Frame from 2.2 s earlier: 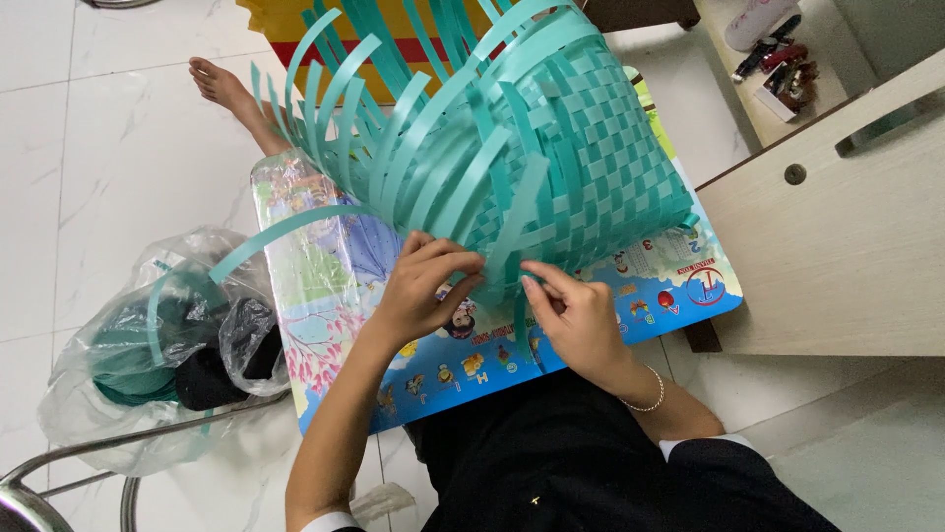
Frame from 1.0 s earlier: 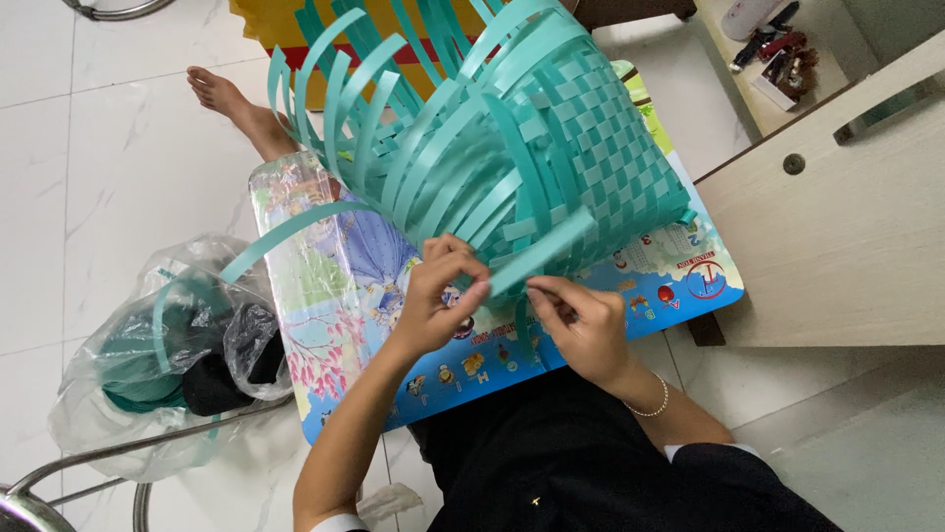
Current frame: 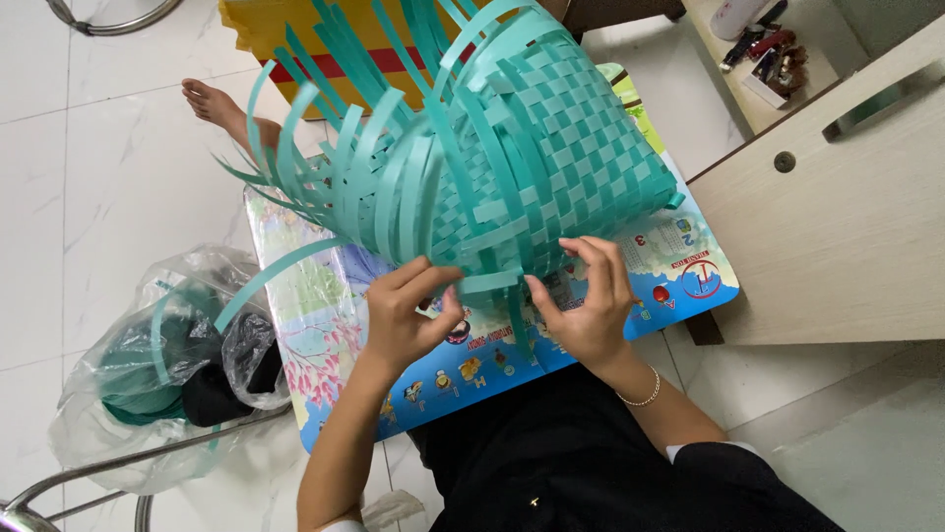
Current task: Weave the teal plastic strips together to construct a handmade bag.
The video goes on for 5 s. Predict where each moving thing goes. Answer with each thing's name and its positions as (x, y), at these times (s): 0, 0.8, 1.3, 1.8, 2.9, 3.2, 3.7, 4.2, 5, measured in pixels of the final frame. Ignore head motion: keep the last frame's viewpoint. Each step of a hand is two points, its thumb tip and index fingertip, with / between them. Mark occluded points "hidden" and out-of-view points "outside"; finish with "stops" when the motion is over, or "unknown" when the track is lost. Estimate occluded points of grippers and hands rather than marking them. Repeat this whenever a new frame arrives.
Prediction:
left hand: (453, 285)/(462, 281) (484, 274)/(486, 273) (494, 261)/(490, 254) (489, 268)/(479, 262) (419, 271)/(415, 234) (344, 284)/(308, 264) (419, 283)/(407, 262) (418, 266)/(404, 239) (413, 332)/(406, 334)
right hand: (529, 272)/(564, 241) (532, 270)/(541, 253) (556, 258)/(549, 252) (556, 259)/(552, 255) (669, 217)/(700, 180) (716, 196)/(689, 170) (682, 213)/(668, 171) (684, 216)/(668, 176) (695, 187)/(655, 175)

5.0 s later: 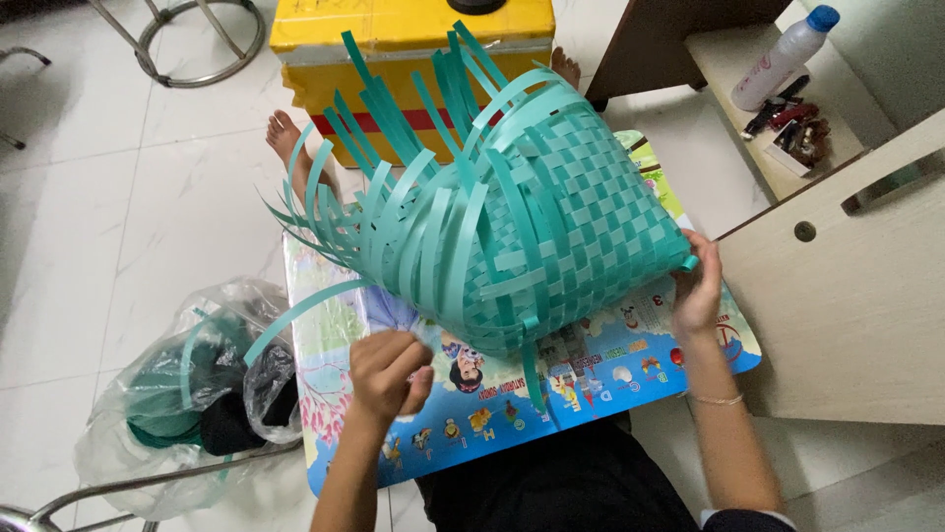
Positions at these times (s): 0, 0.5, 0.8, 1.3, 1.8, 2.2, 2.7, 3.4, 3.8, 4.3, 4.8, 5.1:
teal woven plastic bag: (509, 219) (496, 214) (486, 216) (447, 206) (444, 214) (448, 211) (448, 206) (448, 206) (449, 211) (454, 209) (464, 210) (492, 248)
left hand: (433, 368)/(426, 370) (396, 290)/(363, 283) (402, 269)/(352, 239) (365, 293)/(305, 232) (371, 303)/(309, 235) (379, 311)/(313, 236) (385, 311)/(315, 230) (396, 325)/(319, 245) (401, 324)/(321, 248) (401, 328)/(317, 253) (411, 323)/(352, 238) (447, 327)/(391, 267)
right hand: (716, 246)/(676, 232) (619, 156)/(591, 170) (602, 184)/(585, 163) (590, 246)/(581, 157) (586, 249)/(588, 158) (581, 250)/(585, 158) (585, 262)/(591, 161) (595, 286)/(597, 209) (589, 263)/(590, 210) (602, 294)/(593, 231) (605, 239)/(596, 203) (574, 179)/(562, 171)

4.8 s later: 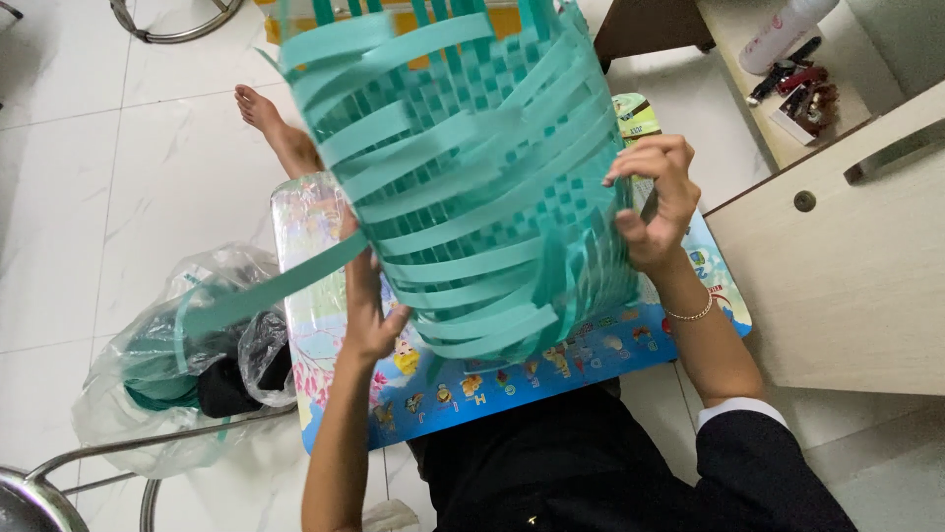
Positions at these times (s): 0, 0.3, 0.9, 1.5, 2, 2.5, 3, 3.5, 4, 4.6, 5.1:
teal woven plastic bag: (472, 185) (501, 225) (492, 205) (501, 209) (501, 208) (497, 206) (497, 207) (502, 209) (503, 203) stops
left hand: (416, 302)/(354, 213) (453, 307)/(395, 244) (440, 321)/(402, 286) (472, 306)/(471, 301) (471, 310)/(473, 291) (434, 316)/(446, 337) (455, 324)/(462, 290) (456, 313)/(462, 286) (519, 331)/(506, 308) (500, 342)/(501, 334) (491, 339)/(493, 345)
right hand: (621, 217)/(611, 178) (589, 153)/(576, 144) (574, 271)/(569, 265) (527, 340)/(515, 303) (534, 319)/(513, 307) (543, 326)/(537, 317) (551, 307)/(533, 317) (547, 307)/(538, 322) (543, 315)/(536, 311) (565, 292)/(553, 293) (561, 301)/(554, 298)

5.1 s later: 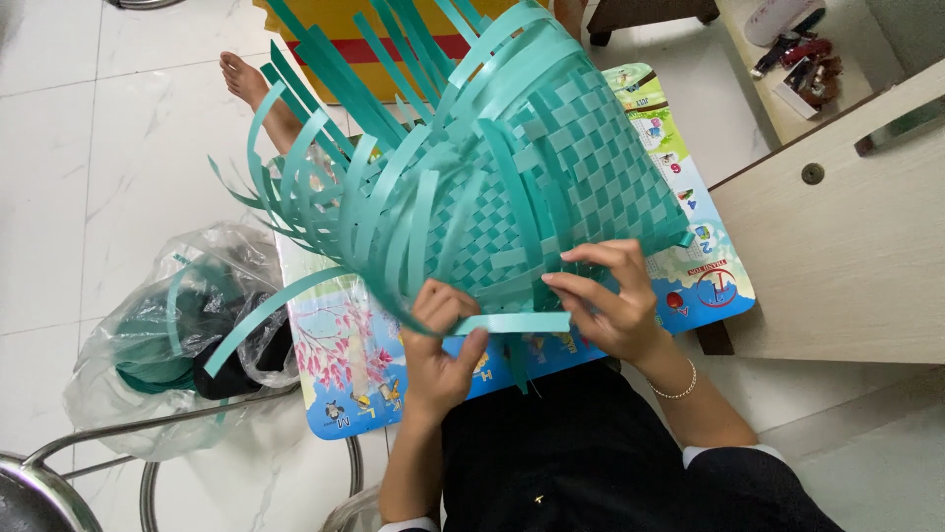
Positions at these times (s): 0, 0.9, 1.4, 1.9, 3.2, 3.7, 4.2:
left hand: (483, 323)/(484, 329) (484, 282)/(449, 243) (469, 303)/(490, 296) (474, 313)/(477, 298) (479, 307)/(477, 300) (574, 396)/(578, 378) (493, 374)/(493, 350)
right hand: (555, 282)/(547, 280) (582, 281)/(588, 283) (612, 276)/(621, 271) (599, 273)/(612, 265) (581, 316)/(593, 308) (616, 284)/(614, 282) (646, 233)/(635, 238)

